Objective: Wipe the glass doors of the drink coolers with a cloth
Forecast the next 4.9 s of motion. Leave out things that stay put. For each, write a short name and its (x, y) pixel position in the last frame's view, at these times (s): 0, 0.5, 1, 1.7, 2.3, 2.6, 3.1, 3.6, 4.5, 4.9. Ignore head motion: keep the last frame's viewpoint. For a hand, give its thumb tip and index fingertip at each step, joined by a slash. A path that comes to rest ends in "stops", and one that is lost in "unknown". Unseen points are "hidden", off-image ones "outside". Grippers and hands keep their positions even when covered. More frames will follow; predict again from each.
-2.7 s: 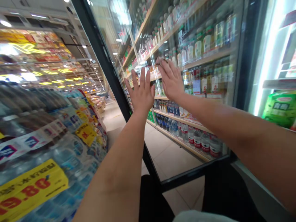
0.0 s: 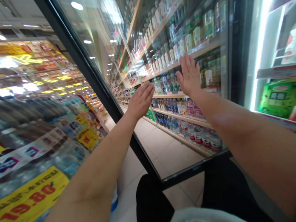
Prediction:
small grey-beige cloth: (149, 86) (141, 82) (145, 86) (128, 75) (147, 84) (132, 73) (137, 77) (127, 69) (132, 74) (149, 89)
left hand: (150, 97)/(158, 88) (150, 98)/(154, 86) (146, 97)/(156, 89) (137, 86)/(140, 75) (146, 93)/(154, 83) (139, 86)/(144, 73) (140, 89)/(145, 78) (135, 84)/(136, 69) (137, 87)/(143, 75) (152, 101)/(159, 90)

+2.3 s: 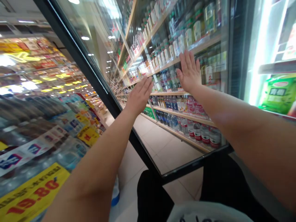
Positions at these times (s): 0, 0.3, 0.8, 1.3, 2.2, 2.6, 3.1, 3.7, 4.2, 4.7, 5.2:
small grey-beige cloth: (146, 81) (131, 69) (136, 74) (126, 66) (132, 71) (149, 87) (153, 93) (155, 94) (153, 96) (151, 93) (142, 79)
left hand: (146, 90)/(153, 80) (139, 83)/(143, 70) (139, 87)/(145, 75) (135, 81)/(135, 66) (137, 84)/(142, 72) (152, 98)/(158, 87) (155, 102)/(164, 95) (156, 102)/(163, 98) (156, 103)/(162, 100) (157, 98)/(164, 94) (150, 85)/(146, 80)
right hand: (178, 70)/(180, 55) (178, 71)/(180, 55) (178, 71)/(179, 55) (178, 71)/(180, 55) (178, 71)/(180, 56) (177, 72)/(180, 56) (178, 72)/(180, 56) (178, 72)/(180, 57) (178, 73)/(181, 58) (178, 73)/(180, 58) (149, 89)/(138, 76)

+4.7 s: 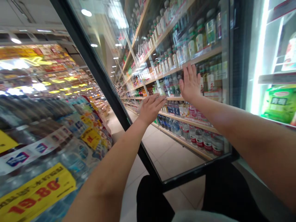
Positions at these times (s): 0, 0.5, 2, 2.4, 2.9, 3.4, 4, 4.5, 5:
small grey-beige cloth: (155, 99) (148, 86) (163, 59) (157, 62) (159, 64) (157, 71) (165, 60) (161, 66) (157, 73)
left hand: (161, 104)/(167, 100) (155, 91)/(151, 86) (158, 98)/(154, 84) stops
right hand: (181, 81)/(184, 68) (154, 95)/(144, 83) (163, 75)/(156, 66) (164, 78)/(155, 70) (168, 81)/(158, 72) (167, 84)/(157, 78) (173, 78)/(164, 66) (171, 82)/(160, 72) (168, 84)/(156, 78)

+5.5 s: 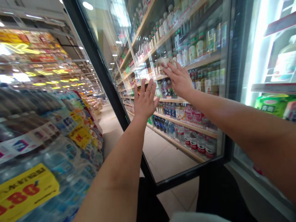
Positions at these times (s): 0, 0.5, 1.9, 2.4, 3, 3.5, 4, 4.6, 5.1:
small grey-beige cloth: (165, 63) (163, 63) (168, 76) (165, 83) (166, 74) (164, 73) (165, 70) (165, 69) (168, 67)
right hand: (172, 79)/(161, 70) (172, 80)/(161, 70) (173, 85)/(163, 80) (170, 94)/(160, 84) (171, 85)/(162, 75) (169, 83)/(160, 70) (168, 81)/(162, 69) (169, 80)/(163, 67) (172, 79)/(165, 67)

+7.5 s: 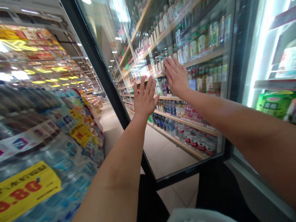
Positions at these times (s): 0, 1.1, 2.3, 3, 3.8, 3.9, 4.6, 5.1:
small grey-beige cloth: (166, 64) (163, 76) (163, 76) (162, 81) (165, 77) (164, 78) (170, 73) (172, 60)
right hand: (168, 75)/(163, 64) (167, 85)/(159, 76) (168, 85)/(159, 74) (168, 91)/(159, 81) (169, 86)/(161, 76) (169, 88)/(160, 79) (172, 83)/(169, 71) (175, 70)/(174, 57)

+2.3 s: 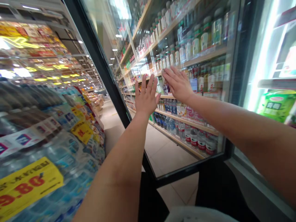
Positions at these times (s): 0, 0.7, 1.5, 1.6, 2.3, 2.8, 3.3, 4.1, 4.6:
small grey-beige cloth: (165, 74) (164, 79) (166, 75) (166, 76) (172, 71) (174, 58) (174, 72) (177, 72) (177, 73)
left hand: (160, 93)/(158, 78) (159, 94)/(159, 78) (160, 94)/(158, 78) (160, 93)/(158, 78) (160, 94)/(158, 79) (159, 93)/(157, 78) (158, 94)/(157, 79) (157, 100)/(155, 88) (158, 100)/(152, 91)
right hand: (169, 83)/(161, 72) (169, 89)/(160, 79) (170, 85)/(162, 74) (170, 87)/(161, 77) (173, 82)/(170, 69) (177, 68)/(175, 55) (176, 79)/(173, 65) (177, 82)/(176, 66) (177, 82)/(176, 66)

